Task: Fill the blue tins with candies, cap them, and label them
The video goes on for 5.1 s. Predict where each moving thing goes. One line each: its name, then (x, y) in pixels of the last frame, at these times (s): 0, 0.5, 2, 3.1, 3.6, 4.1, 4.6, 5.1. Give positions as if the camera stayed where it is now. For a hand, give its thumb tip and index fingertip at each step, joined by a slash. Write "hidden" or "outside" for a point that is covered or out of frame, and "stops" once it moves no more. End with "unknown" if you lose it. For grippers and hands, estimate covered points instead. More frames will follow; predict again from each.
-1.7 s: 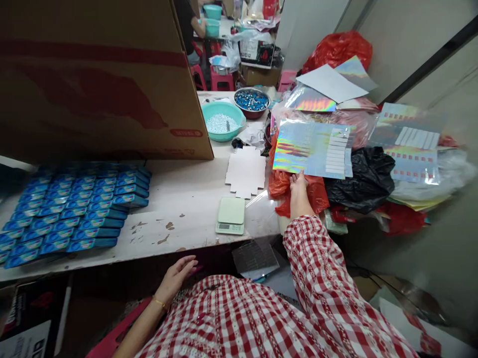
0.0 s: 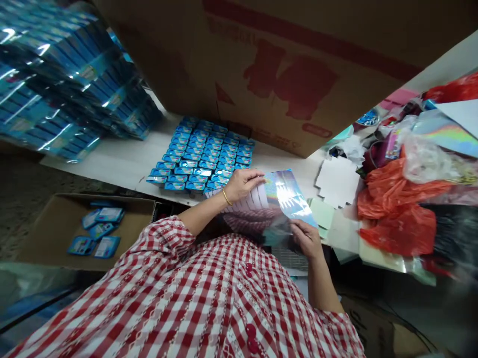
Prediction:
holographic sticker sheet: (252, 207) (254, 222) (200, 182) (197, 173) stops
left hand: (266, 178)/(268, 178) (256, 206)/(257, 199) (190, 148)/(194, 154) (170, 118)/(180, 124) (172, 111)/(177, 118) (177, 113)/(177, 116) (183, 116)/(182, 117) (182, 121)/(182, 121)
right hand: (292, 225)/(286, 218) (257, 209)/(251, 200) (203, 156)/(197, 152) (182, 116)/(188, 120) (180, 113)/(184, 118) (186, 116)/(190, 120) (193, 118)/(195, 122) (193, 120)/(191, 121)

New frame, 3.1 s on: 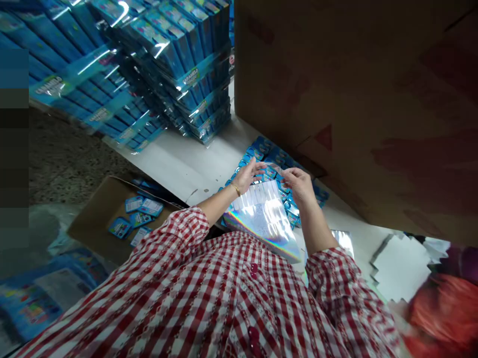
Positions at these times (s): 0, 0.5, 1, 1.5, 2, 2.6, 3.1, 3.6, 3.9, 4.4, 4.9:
holographic sticker sheet: (261, 217) (261, 217) (261, 217) (261, 217) (261, 217) (252, 210) (268, 203) (271, 200) (267, 212) (272, 218) (289, 214)
small holographic sticker strip: (279, 170) (267, 154) (259, 144) (261, 141) (258, 145) hidden hidden hidden hidden hidden hidden
left hand: (260, 160)/(265, 166) (257, 141)/(257, 148) (256, 138)/(254, 140) (256, 136)/(255, 136) (251, 140)/(251, 138) (227, 213)/(221, 203) (237, 190)/(233, 181) (245, 193)/(245, 179) (246, 193)/(246, 190) (255, 196)/(254, 196) (271, 184)/(266, 189)
right hand: (281, 171)/(283, 174) (270, 153)/(270, 157) (266, 145)/(266, 150) (266, 143)/(266, 146) (268, 147)/(263, 144) (270, 199)/(275, 196) (296, 198)/(300, 195) (302, 202)/(307, 190) (309, 205)/(309, 200) (297, 214)/(292, 212) (320, 187)/(319, 188)

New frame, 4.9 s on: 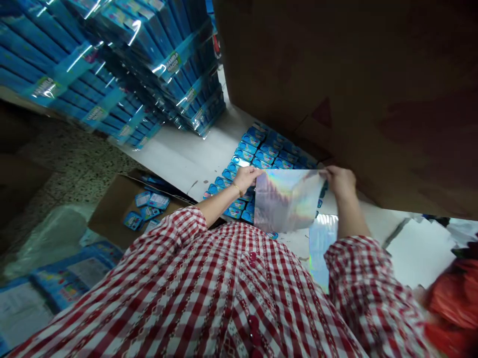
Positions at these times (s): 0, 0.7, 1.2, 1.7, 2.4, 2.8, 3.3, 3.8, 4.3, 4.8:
holographic sticker sheet: (288, 199) (281, 196) (275, 191) (275, 191) (275, 191) (276, 189) (276, 192) (276, 190) stops
small holographic sticker strip: hidden (252, 171) (245, 144) (251, 132) (251, 135) hidden hidden hidden hidden hidden
left hand: (265, 168)/(261, 175) (252, 165)/(253, 169) (239, 138)/(240, 141) (246, 128)/(246, 122) (243, 132)/(243, 128) (249, 171)/(248, 166) (250, 165)/(248, 166) stops
right hand: (320, 168)/(318, 170) (255, 174)/(253, 177) (249, 141)/(250, 144) (258, 132)/(258, 135) (260, 138)/(256, 136) (256, 165)/(252, 161) (255, 172)/(252, 169) (257, 171)/(253, 167) (257, 169)/(253, 163) (259, 165)/(258, 168)

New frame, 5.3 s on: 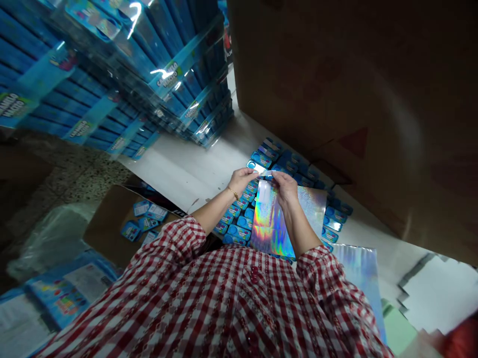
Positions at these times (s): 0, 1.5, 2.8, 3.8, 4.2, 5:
holographic sticker sheet: (288, 220) (289, 220) (277, 231) (289, 221) stops
small holographic sticker strip: hidden hidden (268, 189) (252, 165) (252, 166) hidden
left hand: (261, 171)/(258, 172) (265, 192)/(265, 182) (240, 174)/(258, 181) (246, 161)/(243, 154) (242, 162)/(243, 159) (269, 188)/(268, 183)
right hand: (273, 171)/(273, 173) (273, 188)/(271, 181) (268, 189)/(271, 191) (262, 169)/(260, 170) (261, 175)/(257, 170) (280, 197)/(277, 196)

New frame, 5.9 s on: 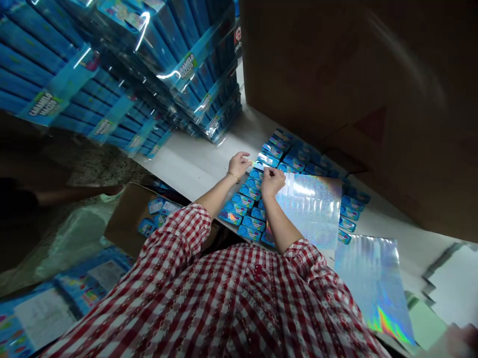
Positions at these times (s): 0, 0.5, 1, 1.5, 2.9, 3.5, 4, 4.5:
holographic sticker sheet: (306, 212) (306, 212) (310, 219) (306, 225) (306, 220) (305, 223) (302, 227) (308, 229)
left hand: (253, 163)/(250, 156) (250, 166)/(254, 161) (291, 184)/(292, 172) (293, 180)/(291, 180) (248, 168)/(246, 168) (247, 168)/(249, 166) (296, 197)/(302, 184) (299, 196)/(301, 183)
right hand: (269, 168)/(265, 170) (269, 172)/(266, 166) (317, 180)/(312, 173) (310, 193)/(306, 187) (262, 174)/(261, 177) (295, 183)/(291, 179) (316, 200)/(313, 196) (328, 207)/(325, 210)

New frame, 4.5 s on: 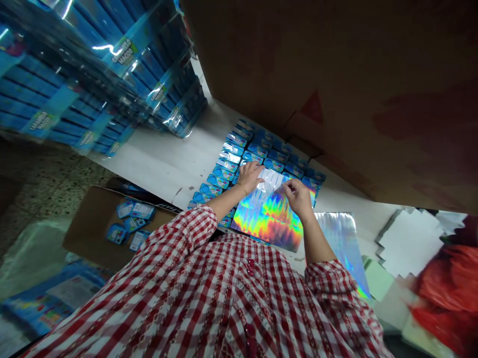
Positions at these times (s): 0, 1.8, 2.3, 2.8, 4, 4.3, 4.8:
holographic sticker sheet: (273, 209) (254, 188) (261, 193) (268, 198) (271, 204) stops
small holographic sticker strip: (279, 189) hidden (220, 180) hidden hidden hidden hidden

